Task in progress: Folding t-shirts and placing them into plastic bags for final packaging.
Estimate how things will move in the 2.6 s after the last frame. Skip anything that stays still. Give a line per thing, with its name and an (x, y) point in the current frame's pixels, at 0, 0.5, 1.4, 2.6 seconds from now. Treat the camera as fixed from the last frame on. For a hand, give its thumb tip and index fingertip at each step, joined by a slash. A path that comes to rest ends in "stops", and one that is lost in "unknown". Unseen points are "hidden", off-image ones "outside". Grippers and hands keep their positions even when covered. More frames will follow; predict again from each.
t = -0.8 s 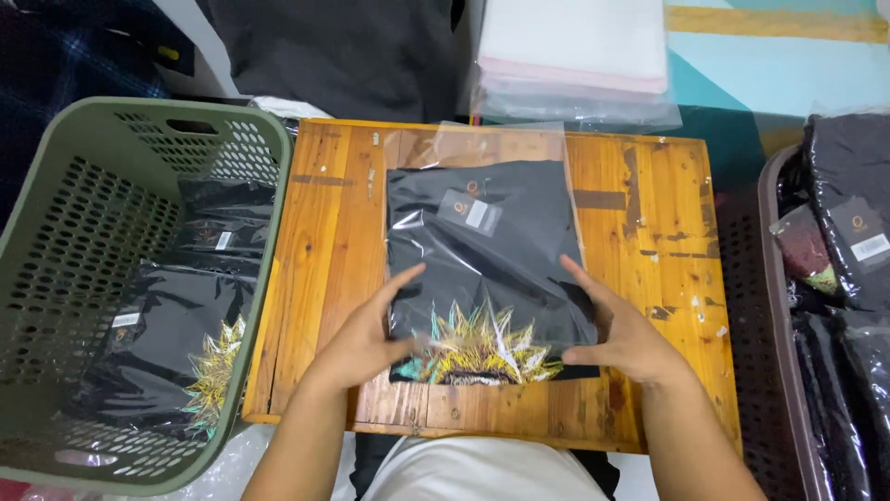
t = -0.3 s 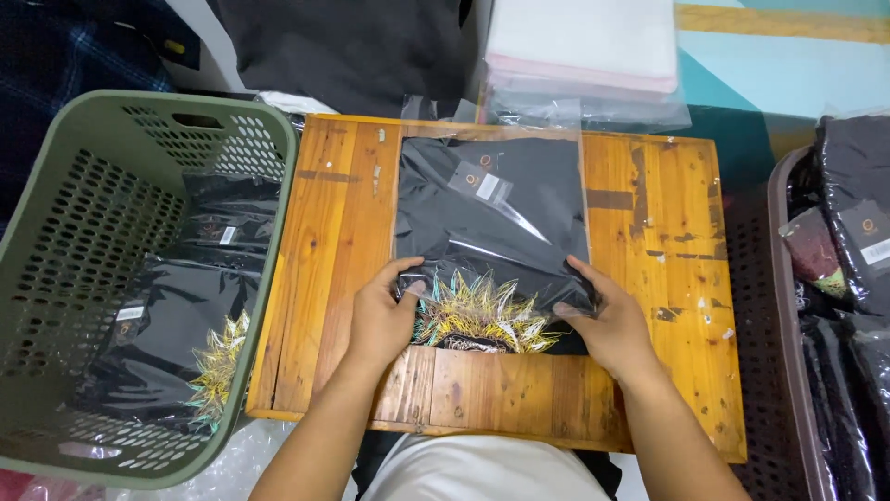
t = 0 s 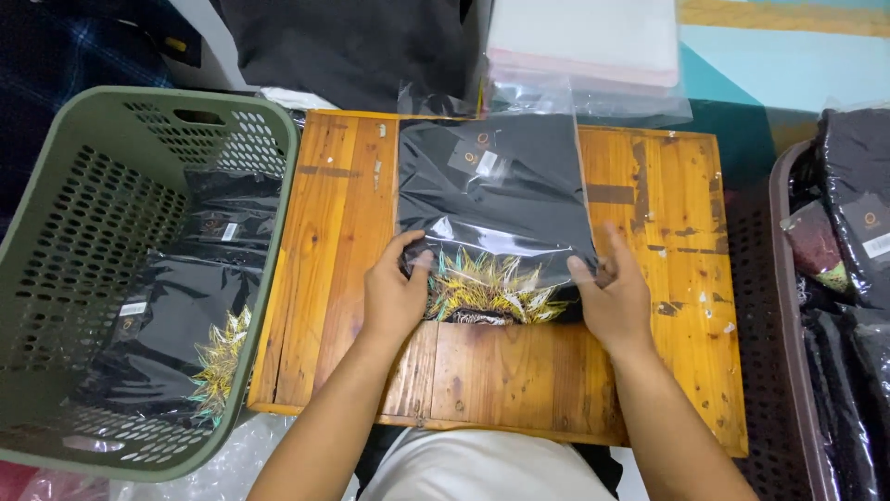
left hand: (428, 261)/(424, 237) (405, 302)/(403, 270) (480, 288)/(499, 266) (444, 260)/(424, 224)
right hand: (577, 260)/(612, 223) (562, 337)/(594, 311) (468, 322)/(475, 286) (498, 308)/(473, 252)

